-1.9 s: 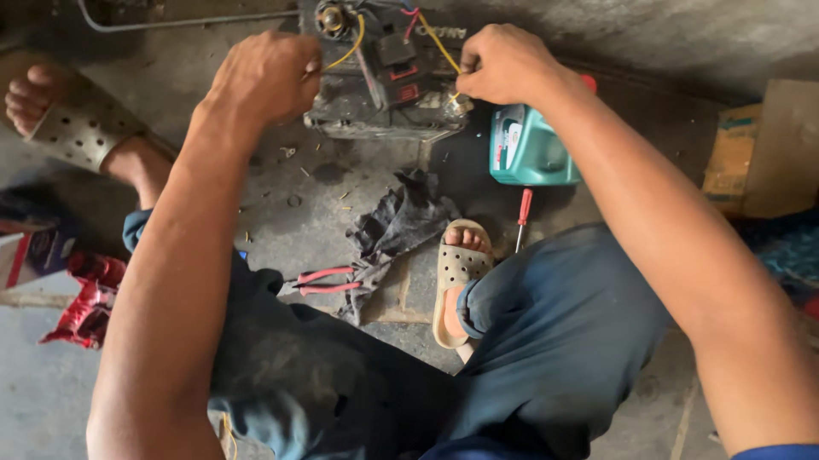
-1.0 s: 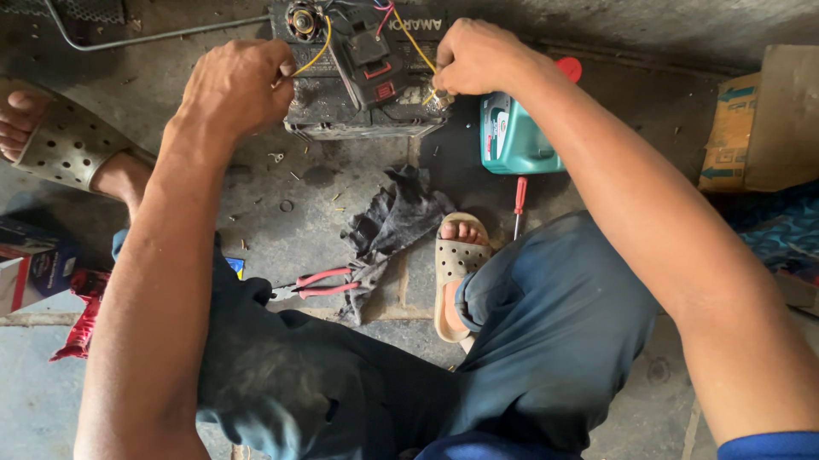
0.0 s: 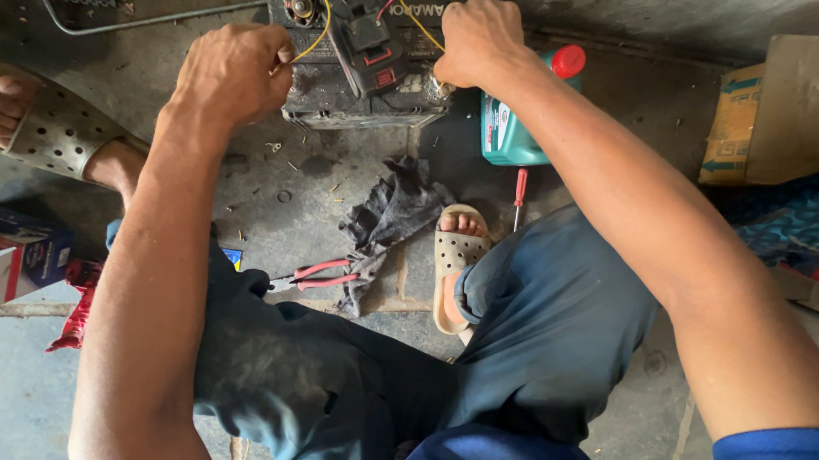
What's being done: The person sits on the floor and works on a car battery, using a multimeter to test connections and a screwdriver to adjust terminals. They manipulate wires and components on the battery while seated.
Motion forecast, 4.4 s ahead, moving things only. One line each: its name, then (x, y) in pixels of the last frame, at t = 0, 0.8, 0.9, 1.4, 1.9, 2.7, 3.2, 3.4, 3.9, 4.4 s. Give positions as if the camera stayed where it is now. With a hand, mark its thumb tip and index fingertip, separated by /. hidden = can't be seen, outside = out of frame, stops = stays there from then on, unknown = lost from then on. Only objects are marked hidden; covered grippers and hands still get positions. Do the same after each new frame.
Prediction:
yellow wire: (321, 36) (321, 38) (322, 38) (320, 40) (318, 43) (316, 45) (317, 46) (317, 46) (313, 50) (310, 49)
yellow wire joined to a red lead: (424, 29) (430, 28) (431, 30) (423, 39) (428, 40) stops
right hand: (451, 62)/(462, 36) (456, 59)/(464, 35) (455, 59)/(464, 35) (435, 70)/(449, 64) (446, 68)/(456, 48) (443, 66)/(451, 49) (439, 61)/(447, 46) (434, 62)/(441, 44) (435, 57)/(442, 46) (439, 57)/(446, 49)

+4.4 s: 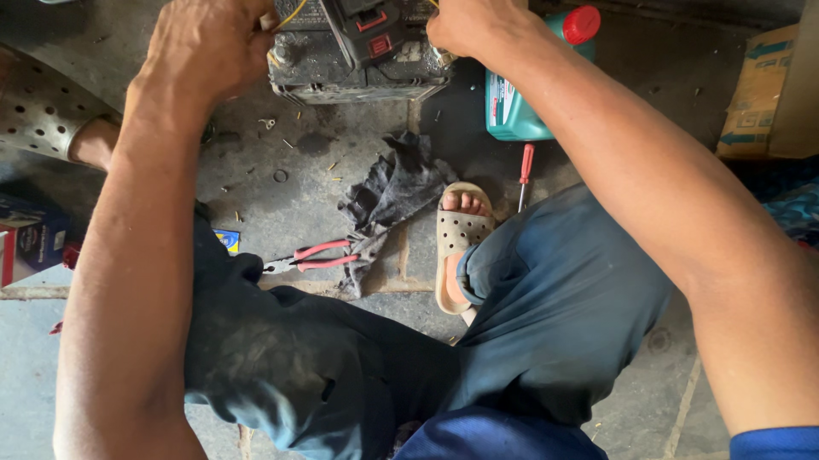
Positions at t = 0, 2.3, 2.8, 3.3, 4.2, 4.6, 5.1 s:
yellow wire: (298, 9) hidden hidden hidden outside (309, 7) (309, 7)
yellow wire joined to a red lead: (433, 4) (437, 51) (430, 46) (422, 41) outside outside outside
right hand: (441, 18)/(449, 9) (446, 34)/(453, 32) (442, 33)/(450, 37) (427, 33)/(438, 40) (451, 25)/(440, 4) (424, 34)/(419, 31) (416, 12)/outside

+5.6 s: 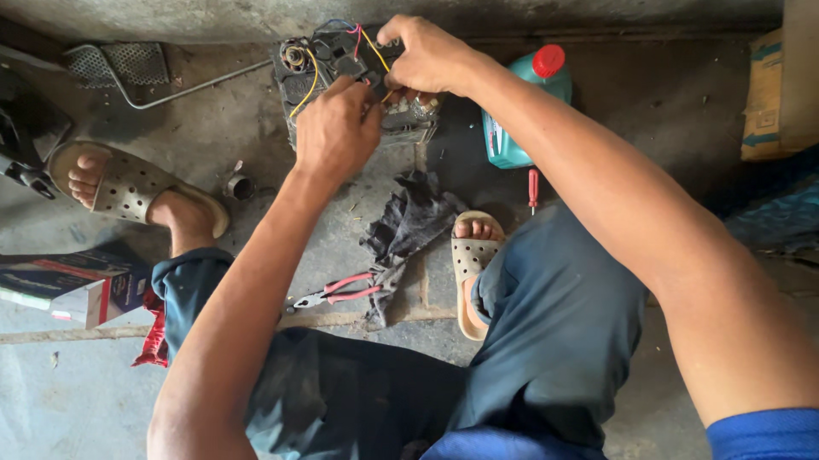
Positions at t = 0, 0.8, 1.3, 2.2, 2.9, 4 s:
yellow wire joined to a red lead: (380, 57) (382, 64) (373, 53) (372, 57) (370, 47) (355, 48)
left hand: (377, 108)/(370, 105) (348, 129)/(340, 129) (370, 114)/(362, 109) (354, 105)/(363, 111) (285, 88)/(288, 79) (337, 114)/(340, 103)
right hand: (392, 82)/(382, 43) (392, 84)/(386, 58) (391, 76)/(383, 70) (375, 109)/(373, 111) (358, 80)/(375, 86) (331, 78)/(362, 67)

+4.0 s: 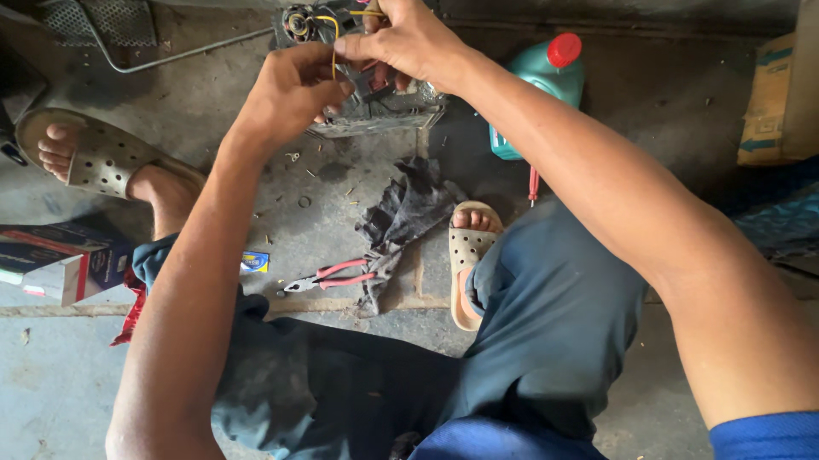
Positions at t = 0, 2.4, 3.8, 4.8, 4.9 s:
yellow wire: (335, 45) hidden outside (318, 31) (320, 32)
yellow wire joined to a red lead: (366, 13) hidden outside (412, 0) (412, 3)
left hand: (342, 86)/(346, 75) (348, 59)/(342, 34) (338, 45)/(337, 37) (287, 61)/(285, 54) (289, 59)/(286, 53)
right hand: (339, 46)/(372, 35) (315, 35)/(321, 26) (339, 9)/(345, 4) (447, 53)/(438, 44) (446, 54)/(439, 47)

